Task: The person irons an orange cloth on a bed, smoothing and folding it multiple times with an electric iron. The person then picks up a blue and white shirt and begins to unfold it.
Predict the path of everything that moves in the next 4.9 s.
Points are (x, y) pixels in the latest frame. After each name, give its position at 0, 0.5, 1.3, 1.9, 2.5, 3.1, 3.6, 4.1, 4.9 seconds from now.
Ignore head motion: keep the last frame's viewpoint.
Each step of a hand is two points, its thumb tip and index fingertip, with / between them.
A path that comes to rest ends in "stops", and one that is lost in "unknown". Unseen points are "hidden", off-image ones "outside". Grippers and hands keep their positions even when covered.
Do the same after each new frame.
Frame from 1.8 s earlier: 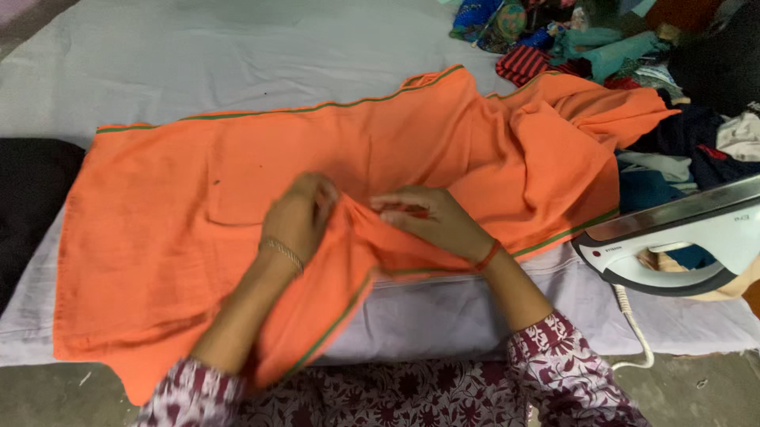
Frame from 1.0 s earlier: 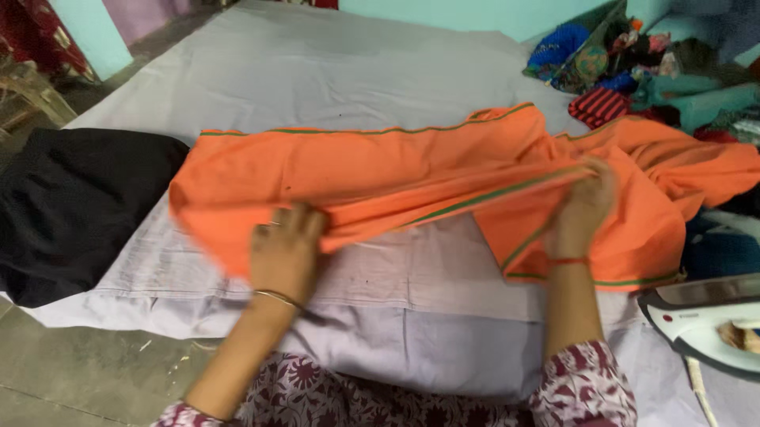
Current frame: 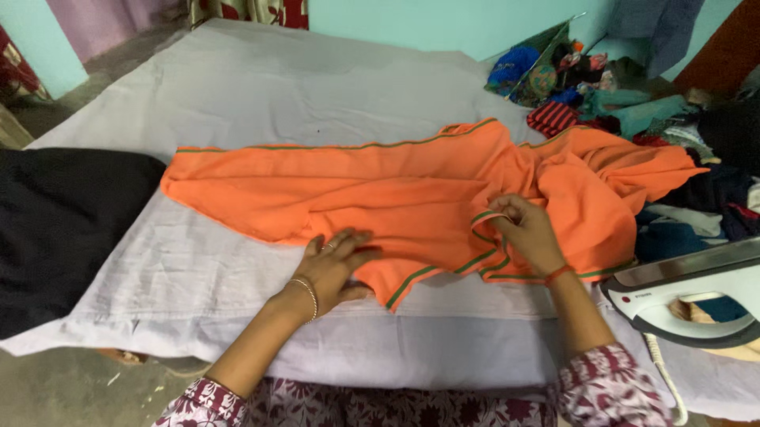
orange cloth with green border: (433, 204) (428, 173) (429, 194) (426, 199) (429, 186) (422, 194) (429, 183) (427, 177) (422, 167)
left hand: (367, 291)/(376, 253) (281, 132)/(291, 135) (363, 155)/(361, 154) (412, 176)/(406, 135) (275, 116)/(284, 116) (404, 158)/(412, 148) (373, 143)/(377, 136) (344, 130)/(325, 112) (280, 110)/(288, 129)
right hand: (494, 219)/(491, 213) (524, 148)/(522, 152) (457, 176)/(460, 154) (431, 169)/(426, 157) (476, 153)/(477, 153) (432, 163)/(433, 157) (468, 160)/(460, 142) (484, 146)/(487, 142) (535, 149)/(537, 130)

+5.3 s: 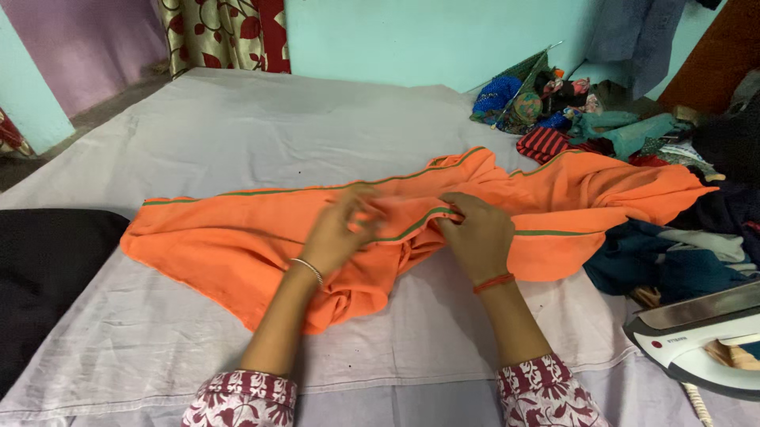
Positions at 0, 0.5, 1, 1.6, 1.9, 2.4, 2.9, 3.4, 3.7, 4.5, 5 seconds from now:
orange cloth with green border: (404, 231) (405, 224) (382, 233) (381, 235) (371, 235) (377, 253) (369, 237) (344, 225) (342, 248) (334, 254) (340, 238)
left hand: (375, 230)/(374, 198) (356, 201)/(362, 199) (289, 172)/(293, 205) (339, 192)/(322, 216) (244, 174)/(247, 210) (394, 228)/(386, 197) (315, 189)/(318, 184) (201, 184)/(217, 198) (255, 173)/(263, 194) (284, 195)/(263, 213) (255, 203)/(226, 201)
right hand: (441, 214)/(446, 196) (447, 202)/(448, 184) (437, 202)/(444, 194) (474, 198)/(473, 185) (550, 197)/(556, 184) (421, 204)/(429, 200) (432, 226)/(437, 206) (499, 185)/(495, 171) (426, 186)/(430, 168) (375, 234)/(366, 220) (469, 143)/(476, 136)

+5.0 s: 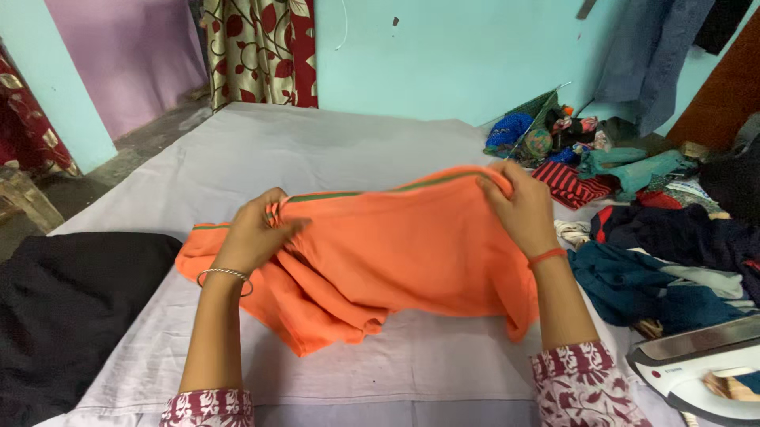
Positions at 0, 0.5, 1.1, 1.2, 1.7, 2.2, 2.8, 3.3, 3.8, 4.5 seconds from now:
orange cloth with green border: (374, 255) (346, 240) (356, 249) (348, 261) (384, 281) (378, 285) (374, 294) (373, 296) (371, 296) (383, 304)
left hand: (302, 223)/(279, 221) (275, 137)/(275, 134) (461, 159)/(463, 140) (443, 162)/(444, 151) (405, 167)/(402, 162) (381, 202)/(393, 217) (403, 218)/(399, 220) (398, 213)/(396, 207) (392, 212)/(405, 197) (404, 215)/(424, 212)
right hand: (487, 176)/(493, 170) (349, 258)/(338, 247) (448, 245)/(447, 237) (479, 271)/(476, 255) (484, 201)/(468, 173) (419, 243)/(415, 206) (421, 266)/(431, 221) (454, 229)/(452, 219) (453, 239)/(446, 234) (420, 220)/(422, 216)

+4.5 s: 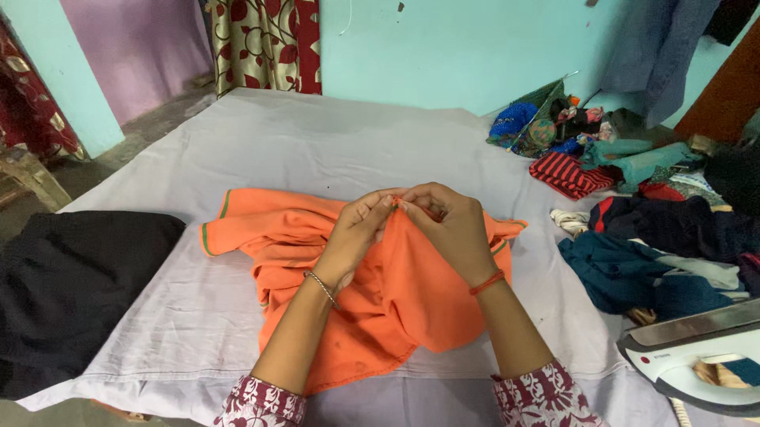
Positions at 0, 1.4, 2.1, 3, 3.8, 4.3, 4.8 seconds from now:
orange cloth with green border: (368, 285) (363, 287) (361, 281) (360, 299) (345, 277) (345, 270) (350, 270)
left hand: (391, 200)/(410, 197) (351, 209)/(366, 213) (341, 202)/(356, 203) (430, 249)/(430, 226) (321, 173)/(327, 176) (278, 165)/(282, 171) (275, 175)/(278, 186)
right hand: (407, 204)/(409, 200) (445, 261)/(444, 262) (473, 242)/(474, 240) (422, 231)/(432, 236) (421, 273)/(430, 262) (463, 251)/(461, 253) (515, 228)/(515, 235)

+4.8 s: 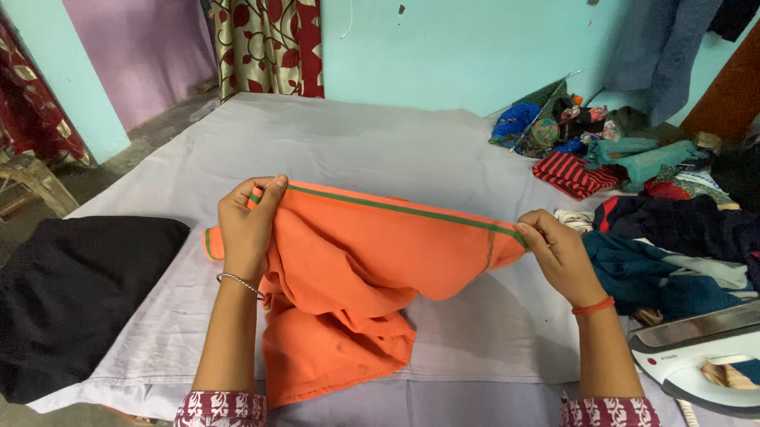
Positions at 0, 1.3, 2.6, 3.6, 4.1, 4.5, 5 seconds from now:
orange cloth with green border: (356, 270) (349, 296) (366, 259) (419, 141) (411, 227) (409, 95) (399, 178)
left hand: (281, 178)/(285, 189) (375, 221)/(359, 240) (276, 251)/(257, 207) (239, 147)/(251, 129) (204, 243)/(200, 238) (102, 58)/(77, 51) (62, 201)/(61, 212)
right hand: (520, 227)/(520, 234) (469, 224)/(478, 209) (612, 189)/(604, 181) (615, 153)/(606, 143) (605, 183)/(587, 184) (720, 119)/(698, 112) (738, 198)/(737, 193)

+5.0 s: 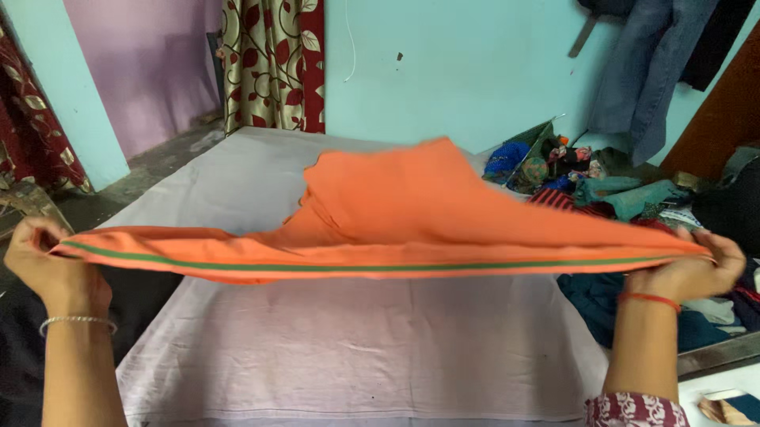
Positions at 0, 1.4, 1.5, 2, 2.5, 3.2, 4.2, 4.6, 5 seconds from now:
orange cloth with green border: (398, 219) (373, 289) (374, 291) (376, 291) (371, 298) (363, 260) (392, 236) (407, 290) (426, 273)
left hand: (65, 234)/(64, 245) (380, 265)/(362, 263) (379, 265)/(362, 265) (368, 261)/(360, 262) (393, 283)/(405, 235) (306, 166)/(305, 169) (282, 180)/(271, 188) (449, 266)/(438, 260) (422, 314)/(420, 293)
right hand: (715, 246)/(713, 241) (388, 266)/(382, 259) (384, 271)/(374, 271) (378, 270)/(370, 260) (394, 263)/(397, 240) (368, 369)/(374, 339) (553, 190)/(546, 178) (457, 291)/(450, 244) (518, 266)/(512, 249)

